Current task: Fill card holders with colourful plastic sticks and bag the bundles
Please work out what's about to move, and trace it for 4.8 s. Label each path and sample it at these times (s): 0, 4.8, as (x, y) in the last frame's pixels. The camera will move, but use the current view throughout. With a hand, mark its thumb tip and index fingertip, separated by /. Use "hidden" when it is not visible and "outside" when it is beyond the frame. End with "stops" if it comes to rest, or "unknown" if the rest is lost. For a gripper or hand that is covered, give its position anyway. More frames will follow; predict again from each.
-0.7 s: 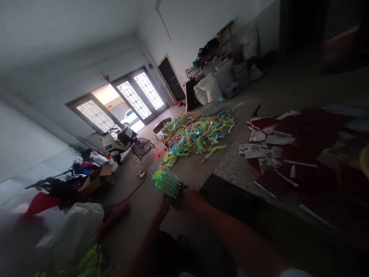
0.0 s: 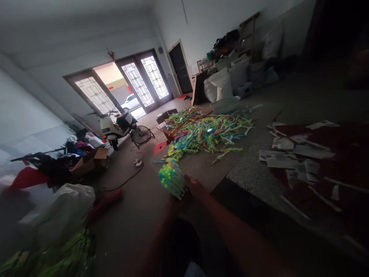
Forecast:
bundle of colourful sticks in card holders: (173, 180) (179, 185)
left hand: (189, 198)/(182, 190) (209, 240)/(220, 231)
right hand: (185, 175)/(181, 181) (242, 210)/(238, 210)

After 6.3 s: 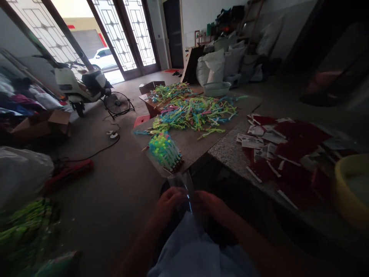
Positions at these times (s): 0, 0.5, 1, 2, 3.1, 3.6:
clear plastic bag: (184, 195) (187, 193) (177, 199) (167, 198) (173, 200) (171, 201)
right hand: (199, 193)/(191, 194) (196, 199)/(193, 201) (202, 188)/(206, 197) (180, 201)/(185, 208) unknown

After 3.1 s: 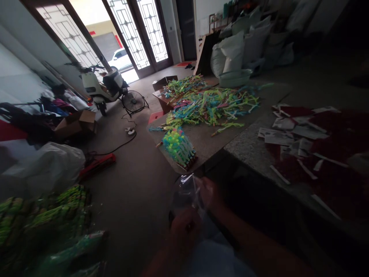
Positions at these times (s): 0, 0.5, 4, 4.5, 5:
bundle of colourful sticks in card holders: (180, 148) (180, 148) hidden hidden (239, 241)
clear plastic bag: (187, 196) (184, 197) hidden (215, 187) (212, 180)
left hand: (198, 221)/(198, 225) (179, 213)/(174, 216) unknown

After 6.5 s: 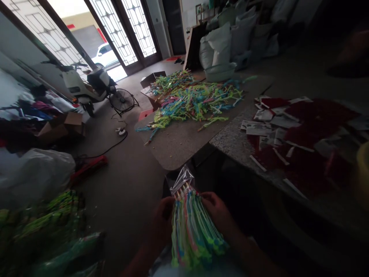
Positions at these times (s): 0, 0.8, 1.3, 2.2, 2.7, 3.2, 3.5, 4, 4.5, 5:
bundle of colourful sticks in card holders: (193, 227) (194, 222) (206, 217) (187, 220) (186, 217) (186, 214) (184, 213) (184, 214) (185, 217) (186, 213)
clear plastic bag: (182, 183) (183, 181) (194, 175) (184, 185) (184, 183) (186, 184) (187, 183) (188, 183) (187, 190) (187, 193)
left hand: (177, 209)/(175, 202) (182, 205)/(183, 205) (197, 218)/(195, 216) (177, 221)/(176, 220) (175, 218)/(176, 218) (173, 195)/(175, 191) (173, 194)/(177, 192) (174, 189)/(175, 192) (167, 200)/(169, 202) (172, 197)/(173, 198)
right hand: (201, 198)/(200, 197) (201, 194)/(199, 192) (215, 192)/(212, 190) (196, 195)/(194, 196) (195, 193)/(194, 196) (198, 196)/(196, 201) (199, 198)/(200, 204) (201, 199)/(202, 206) (205, 216)/(205, 224) (202, 217)/(204, 222)

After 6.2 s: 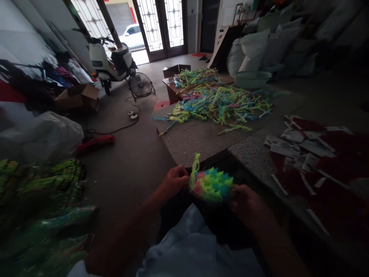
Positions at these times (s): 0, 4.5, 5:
clear plastic bag: (209, 194) (197, 185) (187, 201)
left hand: (188, 180)/(186, 179) (179, 180)/(180, 183) (160, 199)/(164, 187)
right hand: (234, 186)/(234, 193) (237, 180)/(218, 180) unknown

